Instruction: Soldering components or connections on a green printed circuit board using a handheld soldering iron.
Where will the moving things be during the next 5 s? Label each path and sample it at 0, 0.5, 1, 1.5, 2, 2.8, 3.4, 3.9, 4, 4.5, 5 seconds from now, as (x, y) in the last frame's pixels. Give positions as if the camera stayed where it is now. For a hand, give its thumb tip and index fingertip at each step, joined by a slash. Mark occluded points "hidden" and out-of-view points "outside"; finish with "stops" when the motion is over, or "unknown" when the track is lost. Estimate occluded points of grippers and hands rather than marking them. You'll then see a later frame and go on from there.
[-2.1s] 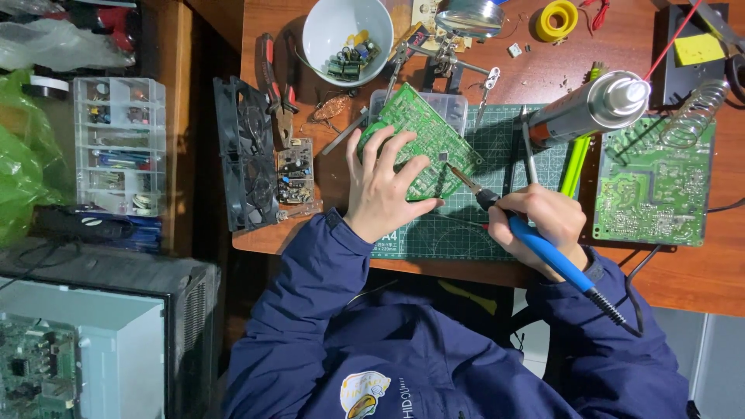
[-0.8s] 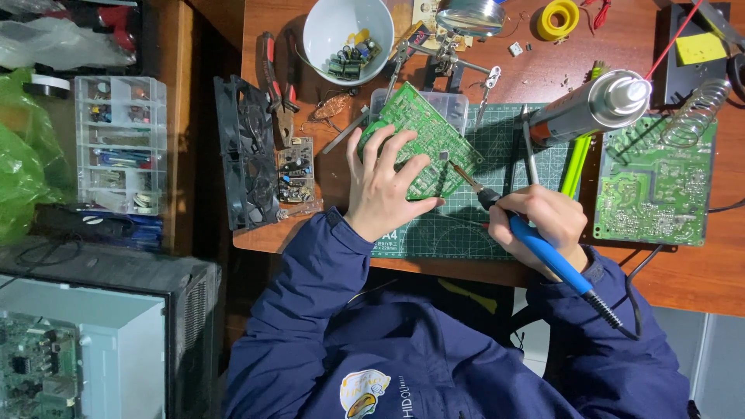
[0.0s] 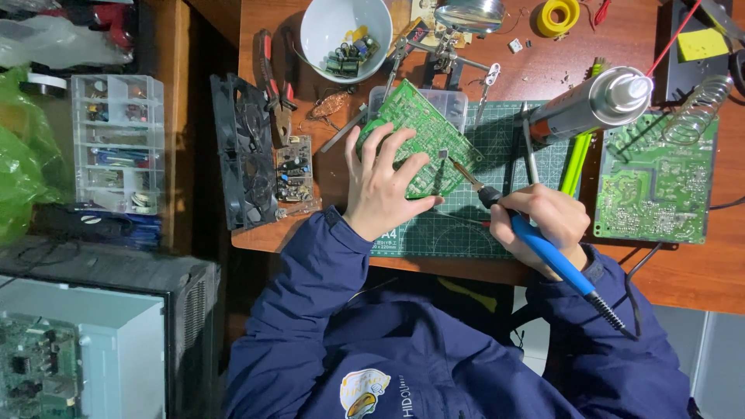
blue-handled soldering iron: (536, 242) (534, 242) (534, 242) (537, 243) (536, 245) (546, 243) (546, 243) (547, 243) (550, 245) (544, 248) (539, 245)
right hand: (494, 209)/(497, 207) (490, 211)/(494, 209) (491, 206)/(497, 208) (493, 206)/(499, 211) (492, 215)/(499, 213) (504, 206)/(507, 211) (504, 204)/(509, 209) (507, 202)/(509, 207) (510, 204)/(511, 210) (501, 211)/(505, 217) (497, 212)/(500, 214)

